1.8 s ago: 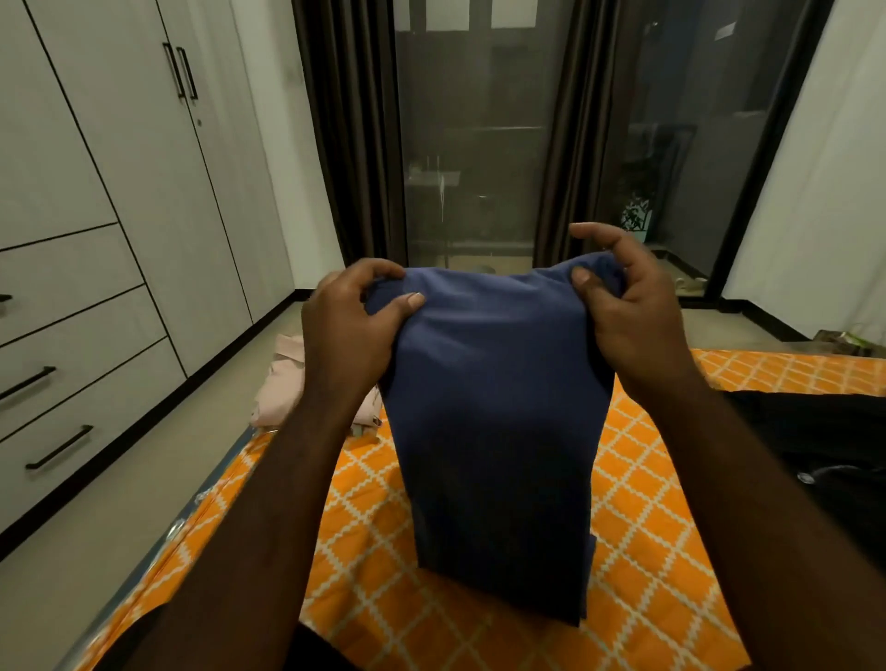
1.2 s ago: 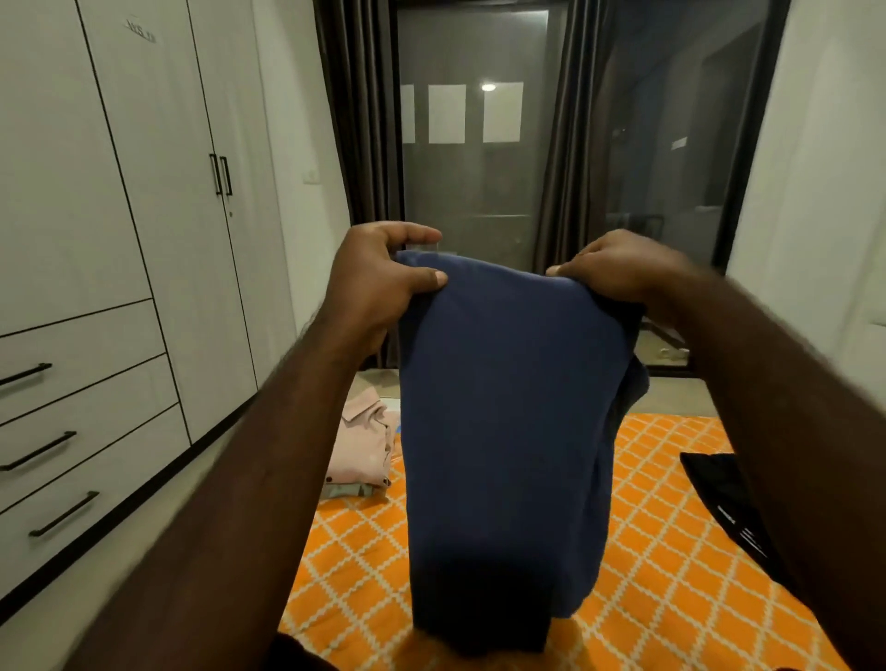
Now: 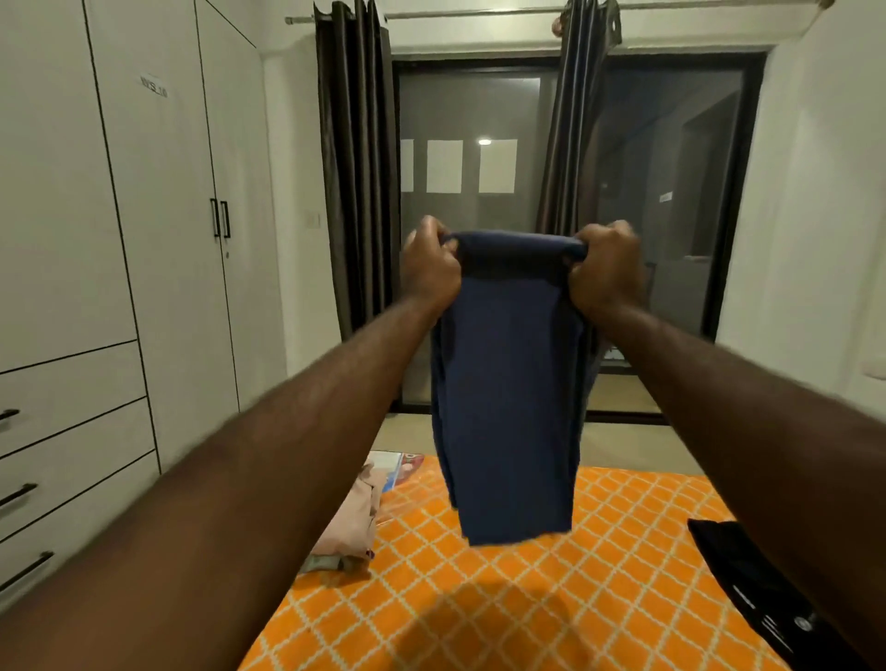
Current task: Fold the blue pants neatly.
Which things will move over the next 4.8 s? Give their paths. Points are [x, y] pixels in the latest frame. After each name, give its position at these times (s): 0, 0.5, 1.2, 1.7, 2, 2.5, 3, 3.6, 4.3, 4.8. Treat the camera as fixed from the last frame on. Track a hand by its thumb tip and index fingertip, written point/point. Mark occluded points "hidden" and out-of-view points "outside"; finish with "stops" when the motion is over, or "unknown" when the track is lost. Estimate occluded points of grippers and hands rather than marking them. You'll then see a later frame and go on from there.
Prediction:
blue pants: [509, 380] [496, 568] [500, 596] [504, 599] [505, 597] [492, 564] [492, 568] [493, 575] [496, 592] [490, 593]
left hand: [444, 244]/[445, 244] [448, 635]/[454, 632] outside/[449, 670] outside/[447, 638] outside/[446, 636] [410, 647]/[422, 617] [409, 627]/[416, 613] [422, 614]/[426, 612] [433, 621]/[427, 616] [425, 638]/[437, 626]
right hand: [577, 252]/[576, 252] [565, 631]/[557, 609] outside/[595, 668] outside/[573, 640] outside/[608, 638] [576, 647]/[570, 628] [565, 652]/[574, 670] [562, 642]/outside [587, 647]/[606, 659] [573, 627]/[566, 606]

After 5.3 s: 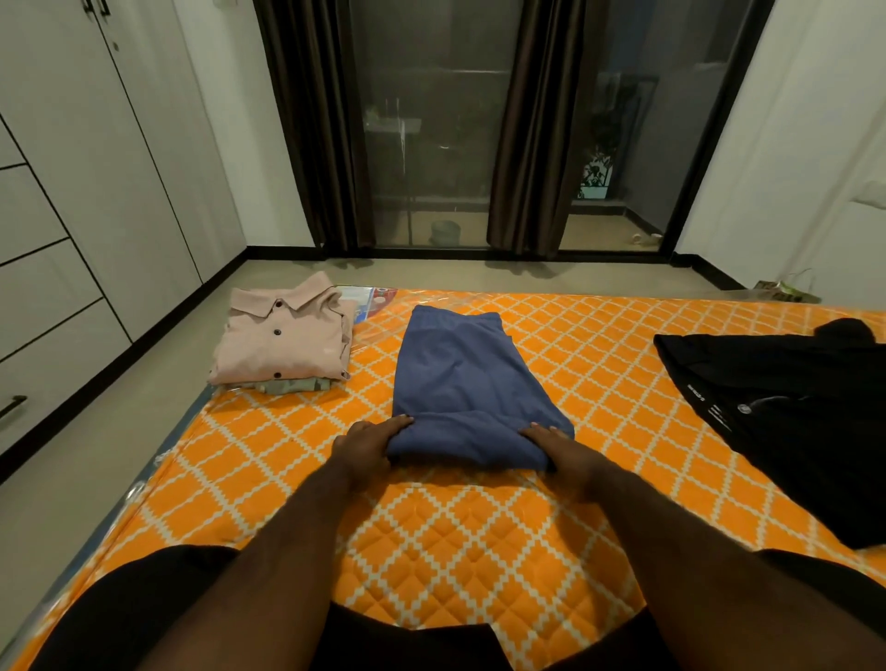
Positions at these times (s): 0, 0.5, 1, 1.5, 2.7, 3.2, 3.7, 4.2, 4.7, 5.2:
blue pants: [471, 396] [463, 389] [467, 414] [467, 416] [468, 403] [471, 414] [467, 425] [464, 447] [468, 450] [464, 456]
left hand: [395, 462]/[408, 416] [409, 418]/[399, 416] [401, 410]/[390, 429] [411, 422]/[392, 422] [397, 431]/[401, 408] [404, 404]/[400, 421] [382, 389]/[385, 428] [379, 408]/[364, 419] [466, 419]/[453, 398] [455, 426]/[440, 401]
right hand: [541, 472]/[525, 429] [531, 413]/[539, 416] [536, 417]/[544, 417] [542, 435]/[529, 428] [540, 424]/[535, 426] [532, 408]/[532, 428] [535, 387]/[532, 426] [527, 418]/[536, 454] [476, 408]/[483, 383] [473, 421]/[485, 410]

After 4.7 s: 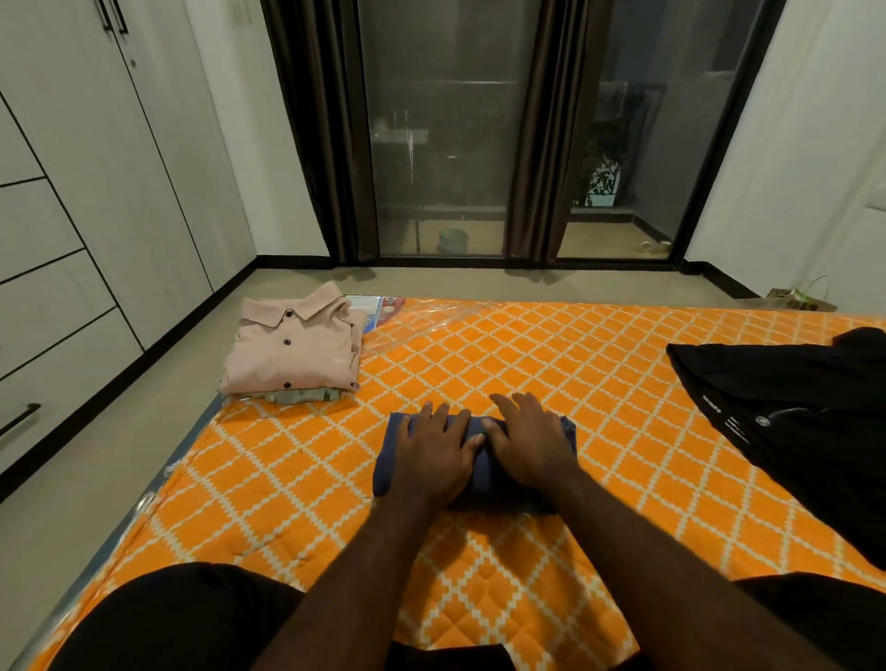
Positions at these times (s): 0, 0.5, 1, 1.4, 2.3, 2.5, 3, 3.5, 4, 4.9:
blue pants: [479, 462] [475, 470] [475, 472] [471, 471] [438, 470] [424, 472] [388, 491] [269, 481] [247, 489] [190, 482]
left hand: [477, 431]/[463, 409] [466, 437]/[450, 412] [465, 438]/[449, 415] [447, 421]/[421, 406] [416, 427]/[368, 442] [429, 437]/[364, 438] [377, 458]/[336, 419] [228, 480]/[187, 434] [206, 473]/[157, 438] [556, 417]/[528, 410]
right hand: [487, 420]/[494, 393] [484, 433]/[496, 421] [484, 438]/[494, 427] [483, 434]/[501, 419] [460, 442]/[487, 457] [440, 447]/[468, 453] [391, 446]/[409, 449] [243, 467]/[283, 461] [223, 459]/[277, 445] [570, 393]/[573, 410]

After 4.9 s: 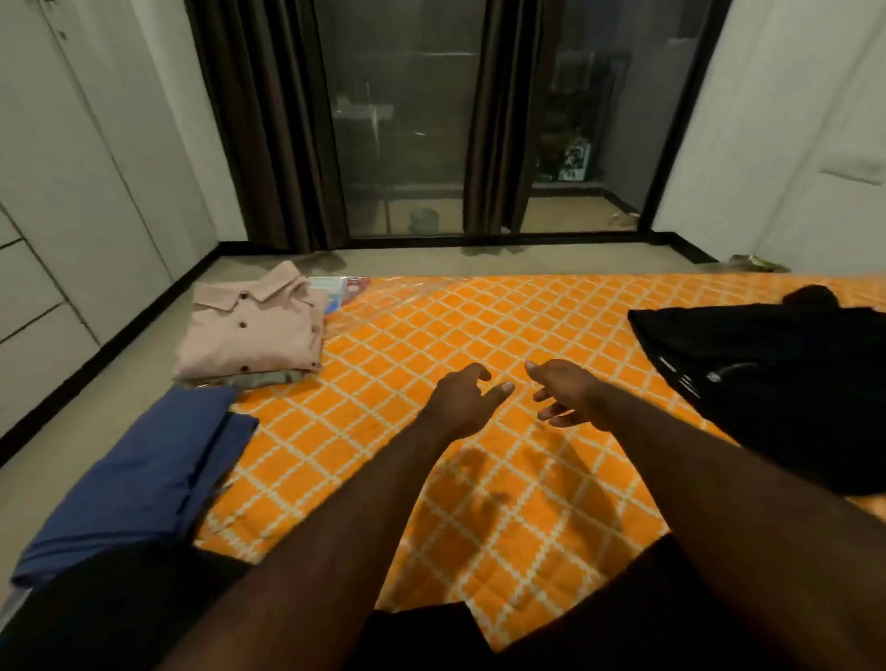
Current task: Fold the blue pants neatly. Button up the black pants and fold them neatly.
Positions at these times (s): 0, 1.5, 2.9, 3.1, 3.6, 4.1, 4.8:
black pants: [782, 380] [795, 375] [623, 397] [628, 397] [606, 396] stops
left hand: [511, 383]/[487, 378] [560, 420]/[523, 410] [434, 443]/[438, 446] [430, 451]/[429, 453] [425, 450]/[423, 441] [443, 459]/[429, 452] [458, 475]/[426, 456]
right hand: [527, 359]/[532, 376] [648, 397]/[678, 386] [442, 460]/[430, 442] [443, 466]/[431, 433] [441, 443]/[448, 446] [466, 453]/[453, 447] [464, 474]/[474, 452]

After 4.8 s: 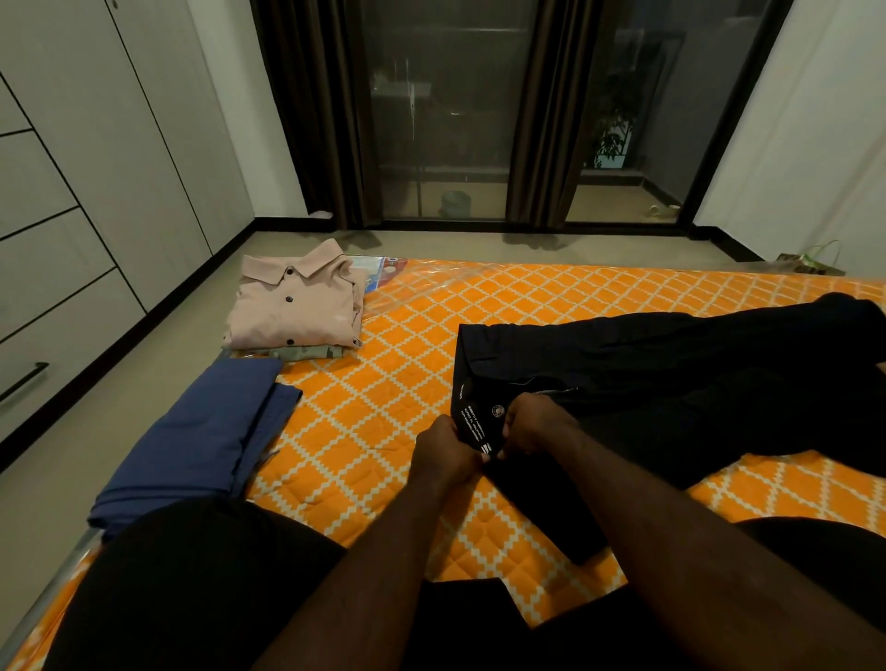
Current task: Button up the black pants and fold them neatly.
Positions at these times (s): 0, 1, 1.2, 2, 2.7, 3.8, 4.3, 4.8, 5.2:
black pants: [667, 393] [669, 392] [669, 392] [650, 401] [645, 401] [639, 398] [645, 402] stops
left hand: [496, 459]/[464, 438] [478, 438]/[466, 398] [470, 436]/[463, 396] [471, 415]/[456, 426] [462, 431]/[453, 430] [466, 418]/[469, 417] [466, 401]/[469, 401] [475, 397]/[477, 402] [477, 404]/[481, 406]
right hand: [501, 458]/[510, 437] [495, 431]/[507, 403] [493, 432]/[506, 401] [474, 409]/[481, 374] [460, 401]/[457, 389] [467, 375]/[475, 376] [487, 394]/[490, 396] [490, 393]/[484, 398] [489, 397]/[482, 395]

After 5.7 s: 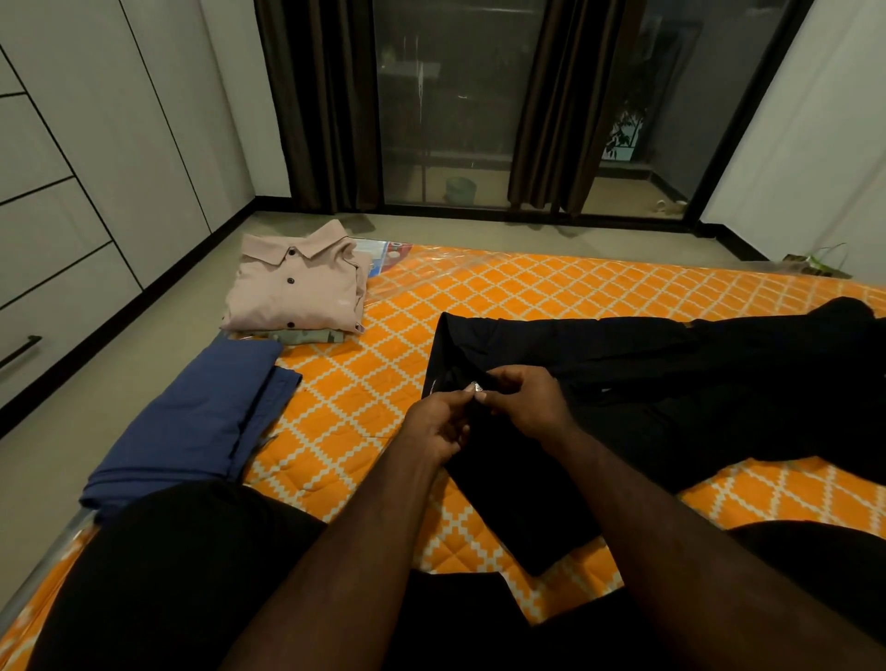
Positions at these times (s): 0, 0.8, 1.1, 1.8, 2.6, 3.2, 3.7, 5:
left hand: [477, 395]/[480, 398] [462, 395]/[491, 365] [464, 390]/[486, 375] [472, 393]/[473, 399] [471, 369]/[459, 385] [469, 396]/[454, 387] [469, 395]/[459, 385] [500, 429]/[515, 394]
right hand: [478, 397]/[483, 379] [476, 389]/[476, 381] [479, 385]/[475, 375] [482, 382]/[482, 378] [489, 384]/[498, 380] [476, 392]/[475, 385] [484, 389]/[472, 380] [548, 400]/[541, 398]

